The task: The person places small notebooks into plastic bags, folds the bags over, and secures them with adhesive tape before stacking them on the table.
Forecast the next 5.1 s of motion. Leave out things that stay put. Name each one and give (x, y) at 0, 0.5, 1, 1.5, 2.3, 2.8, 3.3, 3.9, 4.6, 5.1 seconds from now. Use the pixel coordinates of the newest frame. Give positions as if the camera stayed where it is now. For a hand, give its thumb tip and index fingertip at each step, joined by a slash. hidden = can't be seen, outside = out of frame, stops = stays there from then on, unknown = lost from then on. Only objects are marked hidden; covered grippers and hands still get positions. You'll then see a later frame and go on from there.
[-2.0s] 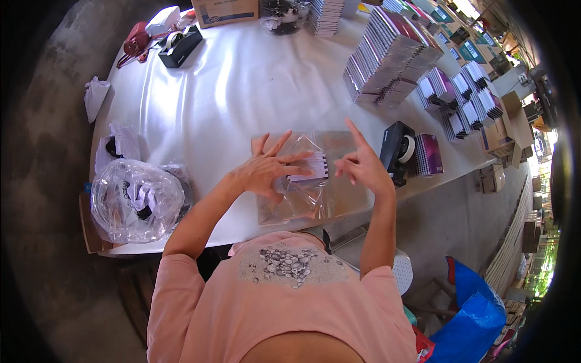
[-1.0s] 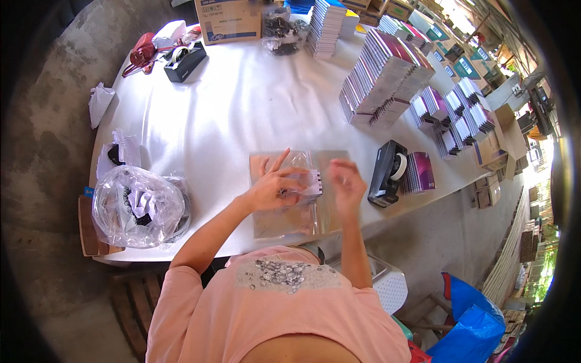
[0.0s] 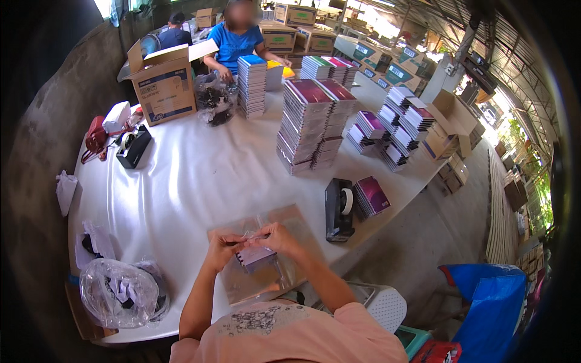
plastic-wrapped notebook bundle with magenta cover: (256, 255) (254, 254) (257, 256) (259, 251) (259, 251) (257, 251) (262, 249) (263, 251) (382, 192) (378, 189)
left hand: (245, 245)/(247, 240) (246, 244)/(242, 233) (246, 262)/(252, 244) (251, 267)/(260, 254) (251, 269)/(259, 254) (251, 267)/(251, 250) (255, 266)/(249, 248) (254, 265)/(254, 242) (266, 274)/(260, 249) (261, 284)/(257, 260)
right hand: (254, 243)/(252, 237) (252, 246)/(253, 239) (265, 261)/(261, 262) (349, 224)/(348, 229) (347, 245)/(344, 244) (306, 249)/(302, 247) (261, 255)/(258, 262) (268, 264)/(276, 273) (397, 195)/(396, 176) (390, 188)/(394, 177)

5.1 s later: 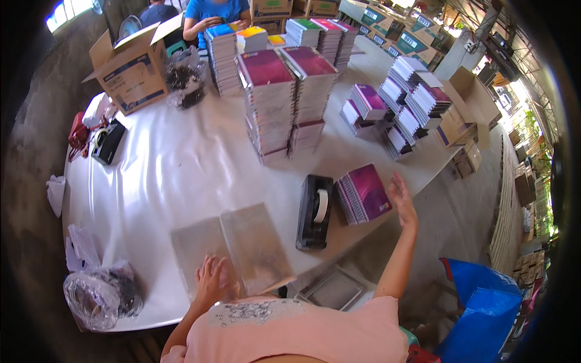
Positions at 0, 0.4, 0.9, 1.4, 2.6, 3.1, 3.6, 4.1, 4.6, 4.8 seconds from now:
spiral notebook bundle with blue and magenta covers: (369, 102) (368, 101) (369, 105) (378, 101) (238, 264) (241, 260) (233, 248) (238, 247) stops
left hand: (229, 284)/(224, 261) (232, 286)/(228, 263) (231, 291)/(225, 272) (232, 283)/(228, 267) (239, 282)/(223, 254) (242, 272)/(221, 250) (228, 269)/(197, 238) (218, 272)/(199, 256) (208, 270)/(195, 249) (202, 276)/(200, 261)
right hand: (386, 188)/(393, 173) (379, 130)/(369, 106) (369, 126)/(366, 104) (378, 118)/(375, 98) (251, 282)/(222, 245) (231, 274)/(233, 248) (225, 257)/(229, 242) (230, 256)/(235, 244) stops

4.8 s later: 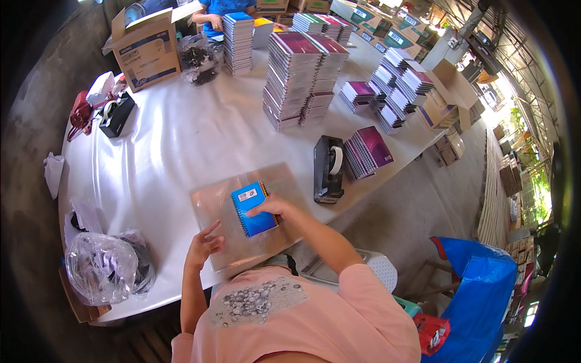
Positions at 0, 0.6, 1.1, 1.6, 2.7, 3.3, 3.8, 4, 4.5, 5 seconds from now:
clear plastic bag: (243, 218) (239, 222) (242, 220) (247, 210) (248, 213) (260, 207) (254, 204) (255, 206) (253, 210) (253, 213)
left hand: (221, 238)/(217, 224) (224, 234)/(211, 209) (244, 230)/(221, 196) (271, 228)/(232, 183) (251, 230)/(246, 203) (254, 229)/(247, 199) (258, 221)/(266, 193) (254, 219)/(259, 190) (253, 227)/(252, 190) (254, 231)/(242, 193)
right hand: (248, 216)/(250, 205) (242, 207)/(241, 196) (246, 212)/(249, 201) (245, 202)/(266, 185) (250, 208)/(268, 185) (286, 206)/(302, 190) (266, 212)/(267, 199) (264, 209)/(267, 203) (270, 187)/(266, 172) (267, 208)/(256, 202)

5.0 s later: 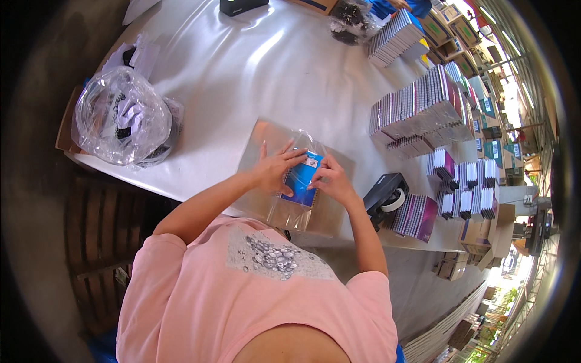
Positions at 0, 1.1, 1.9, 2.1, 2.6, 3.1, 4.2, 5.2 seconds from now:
left hand: (286, 196)/(305, 157) (301, 185)/(306, 163) (295, 184)/(306, 164) (296, 185)/(307, 164) (298, 187)/(308, 166) (298, 186)/(308, 159) (292, 182)/(287, 175) (287, 160)/(290, 136)
right hand: (312, 187)/(310, 176) (309, 185)/(306, 148) (378, 218)/(375, 216) (378, 228)/(377, 223) (342, 203)/(356, 190) (303, 176)/(337, 151) (299, 193)/(307, 186) (307, 197)/(329, 181)

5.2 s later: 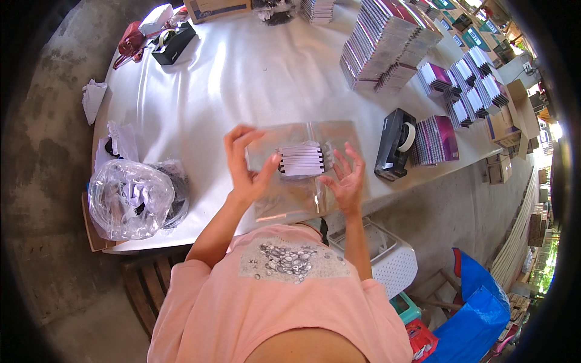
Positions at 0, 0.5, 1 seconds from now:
left hand: (282, 157)/(273, 136) (276, 194)/(297, 167) (278, 194)/(300, 163)
right hand: (322, 179)/(334, 154) (320, 183)/(319, 158) (317, 180)/(308, 162)

